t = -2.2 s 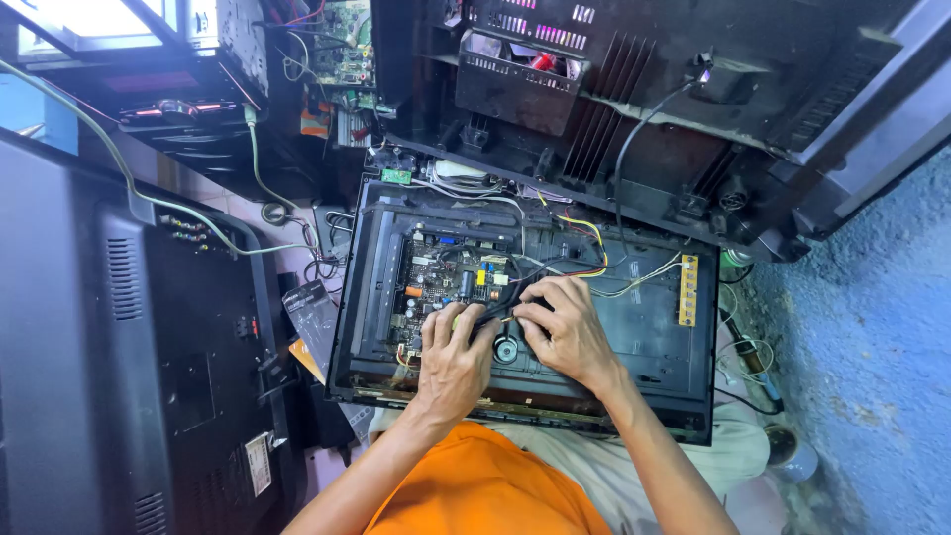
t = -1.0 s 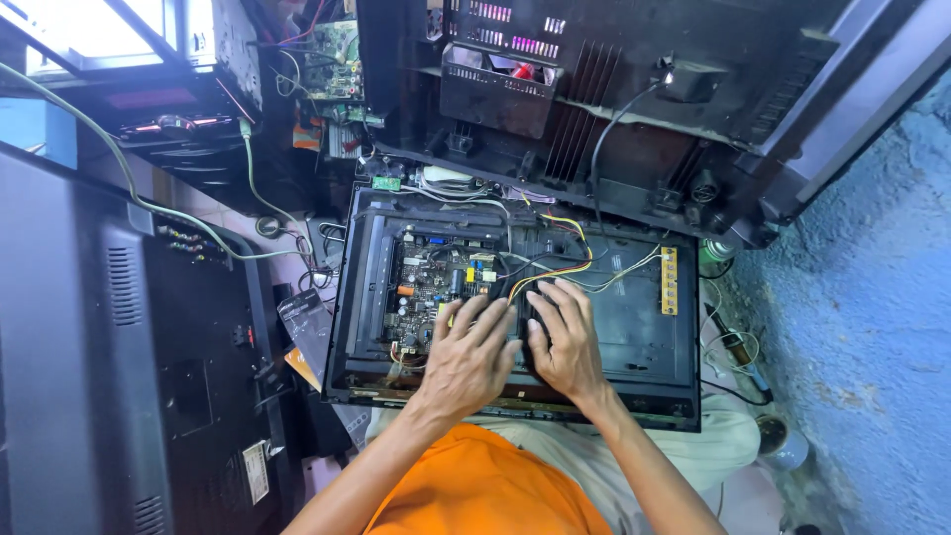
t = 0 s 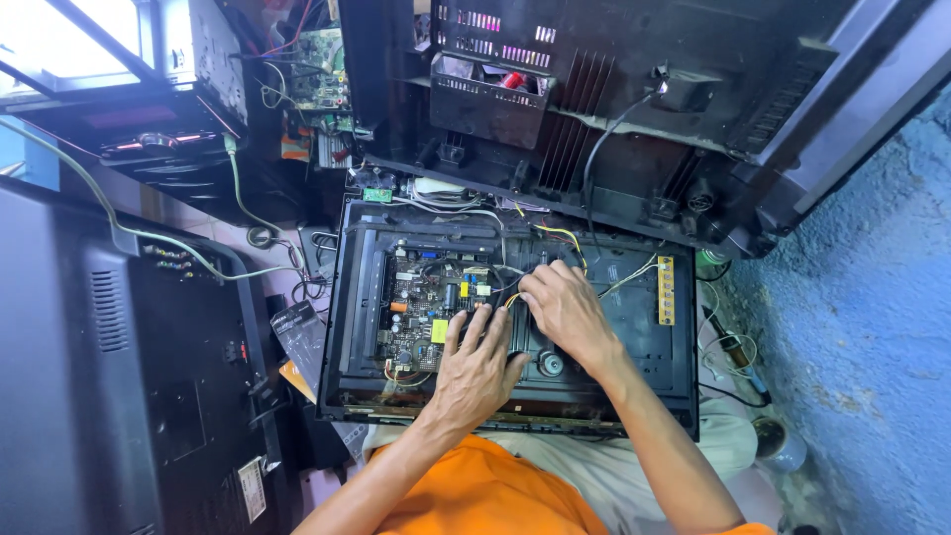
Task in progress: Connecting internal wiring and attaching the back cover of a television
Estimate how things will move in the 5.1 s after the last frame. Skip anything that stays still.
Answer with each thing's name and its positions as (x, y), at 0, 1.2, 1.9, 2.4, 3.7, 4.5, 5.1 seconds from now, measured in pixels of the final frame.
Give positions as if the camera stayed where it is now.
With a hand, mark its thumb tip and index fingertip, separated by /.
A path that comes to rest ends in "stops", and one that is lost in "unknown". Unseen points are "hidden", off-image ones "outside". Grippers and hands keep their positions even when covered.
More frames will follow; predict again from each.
yellow and black wire pair: (575, 250) (577, 256) (579, 257) (585, 271) (585, 271) (584, 272) (580, 264)
left hand: (528, 353)/(508, 320) (535, 350)/(508, 319) (535, 356)/(508, 317) (543, 360)/(515, 322) (533, 332)/(529, 297) stops
right hand: (525, 297)/(525, 291) (516, 295)/(519, 295) (532, 301)/(519, 300) (556, 317)/(552, 291) (586, 318)/(582, 315) (570, 297)/(559, 291) (570, 293)/(564, 288)

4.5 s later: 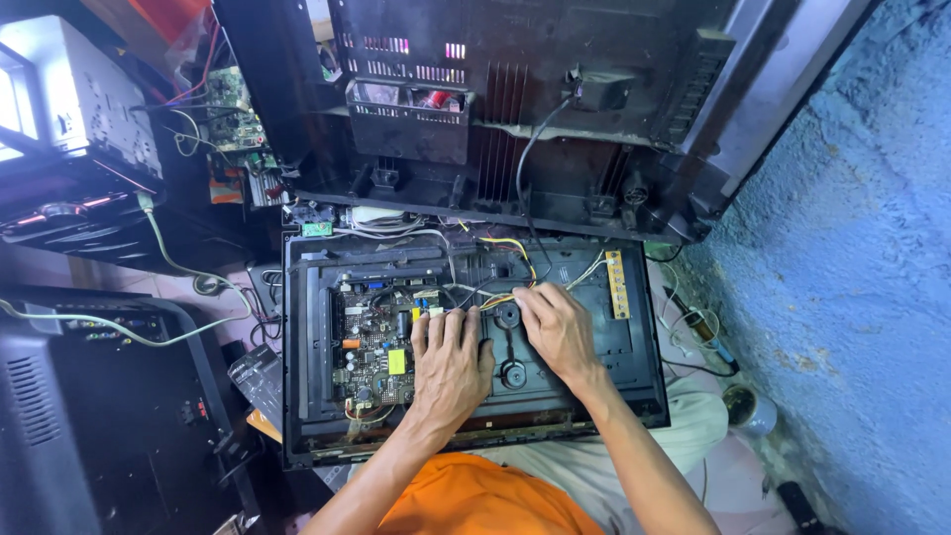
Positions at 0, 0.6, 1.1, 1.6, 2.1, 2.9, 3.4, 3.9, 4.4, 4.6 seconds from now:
yellow and black wire pair: (530, 272) (525, 265) (524, 260) (529, 266) (529, 266) (522, 262) (519, 252) (515, 256) (521, 259) (523, 262)
left hand: (487, 340)/(476, 307) (493, 339)/(477, 309) (506, 248)/(519, 230) (502, 254)/(521, 240) (502, 250)/(506, 249) (485, 273)/(512, 251) (494, 277)/(501, 259) (497, 269)/(503, 250) (487, 269)/(500, 252) (511, 276)/(510, 245)
right hand: (521, 299)/(510, 293) (520, 294)/(514, 290) (517, 298)/(515, 292) (523, 295)/(520, 300) (522, 294)/(515, 292) (535, 274)/(538, 259) (534, 266)/(530, 266) (529, 269)/(525, 266) (533, 269)/(534, 263) (526, 277)/(528, 255)

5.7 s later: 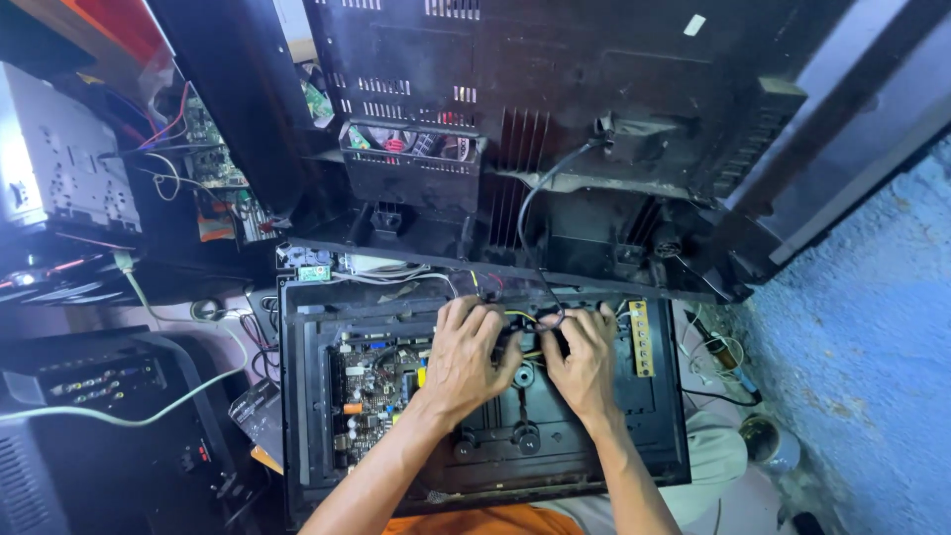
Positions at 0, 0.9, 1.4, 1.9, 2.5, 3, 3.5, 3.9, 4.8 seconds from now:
yellow and black wire pair: (528, 318) (531, 322) (533, 326) (535, 321) (547, 338) (542, 331) (544, 327) (545, 326) (531, 331)
left hand: (519, 333)/(507, 323) (524, 327)/(522, 305) (520, 337)/(520, 311) (508, 326)/(517, 308) (500, 323)/(512, 308) (495, 313)/(500, 301) (500, 316)/(506, 306) (497, 315)/(511, 302) (515, 332)/(525, 313)
right hand: (541, 328)/(540, 327) (545, 332)/(545, 328) (548, 345)/(553, 327) (559, 329)/(571, 306) (566, 335)/(581, 309) (586, 340)/(581, 325) (535, 342)/(540, 342) (543, 339)/(553, 319) (538, 341)/(538, 336)

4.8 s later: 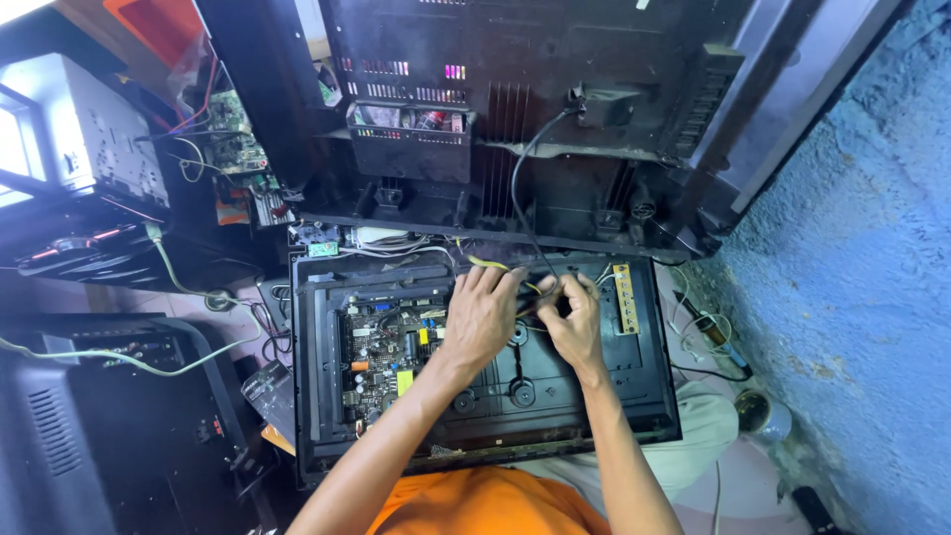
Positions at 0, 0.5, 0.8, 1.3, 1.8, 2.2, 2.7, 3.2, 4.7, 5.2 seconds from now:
left hand: (515, 288)/(524, 270) (511, 292)/(512, 286) (506, 288)/(511, 274) (499, 286)/(510, 262) (508, 278)/(515, 264) (518, 272)/(511, 273) (526, 270)/(516, 271) (511, 270)/(520, 255) (522, 263)/(517, 263) (527, 261)/(514, 262)
right hand: (537, 299)/(536, 293) (540, 301)/(537, 291) (539, 294)/(535, 283) (542, 285)/(539, 284) (548, 292)/(544, 298) (548, 283)/(545, 291) (545, 287)/(543, 289) (549, 274)/(548, 287) (538, 278)/(536, 281) (539, 278)/(535, 279)

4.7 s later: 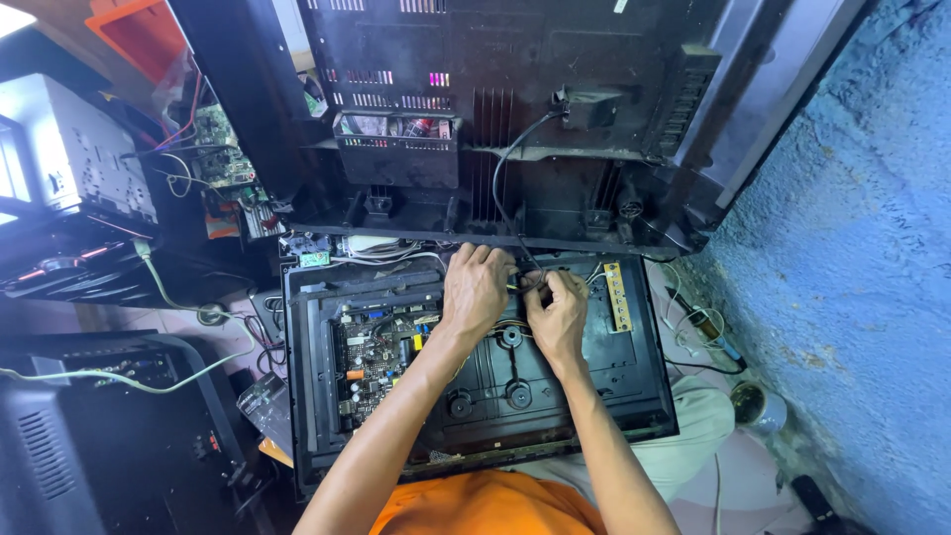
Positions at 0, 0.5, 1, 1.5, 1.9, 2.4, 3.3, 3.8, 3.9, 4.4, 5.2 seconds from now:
left hand: (512, 266)/(508, 266) (517, 264)/(504, 266) (518, 268)/(505, 271) (515, 270)/(507, 275) (516, 265)/(510, 268) (516, 265)/(511, 270) (505, 267)/(509, 273) (502, 271)/(509, 272) (501, 270)/(508, 273) (512, 269)/(509, 269) (499, 284)/(496, 287)

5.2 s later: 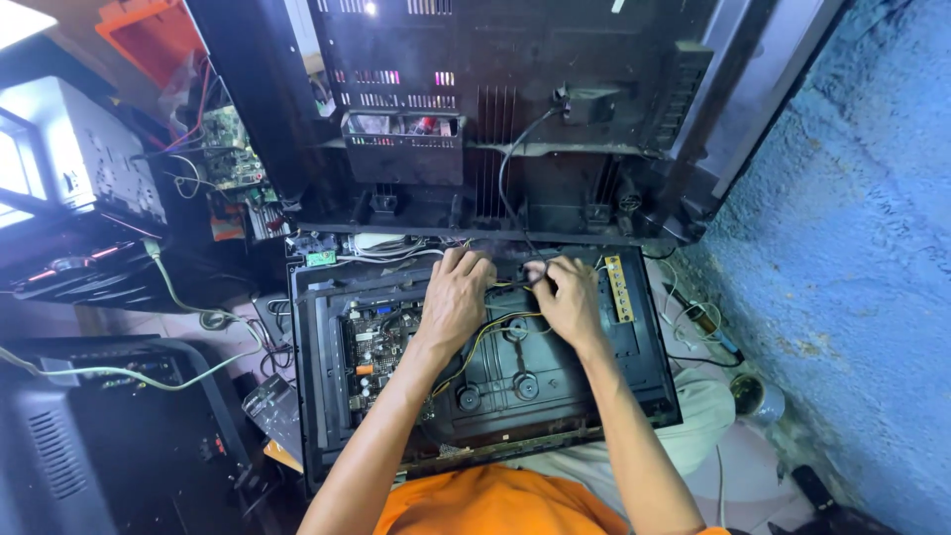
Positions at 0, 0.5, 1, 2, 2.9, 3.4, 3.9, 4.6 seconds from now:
yellow and black wire pair: (508, 284) (512, 286) (513, 286) (518, 276) (540, 287) (505, 283) stops
right hand: (533, 280)/(527, 270) (528, 278)/(528, 273) (529, 274)/(529, 271) (530, 276)/(536, 252) (484, 321)/(484, 286) (501, 304)/(511, 268) (501, 305)/(519, 267) (504, 300)/(521, 265)

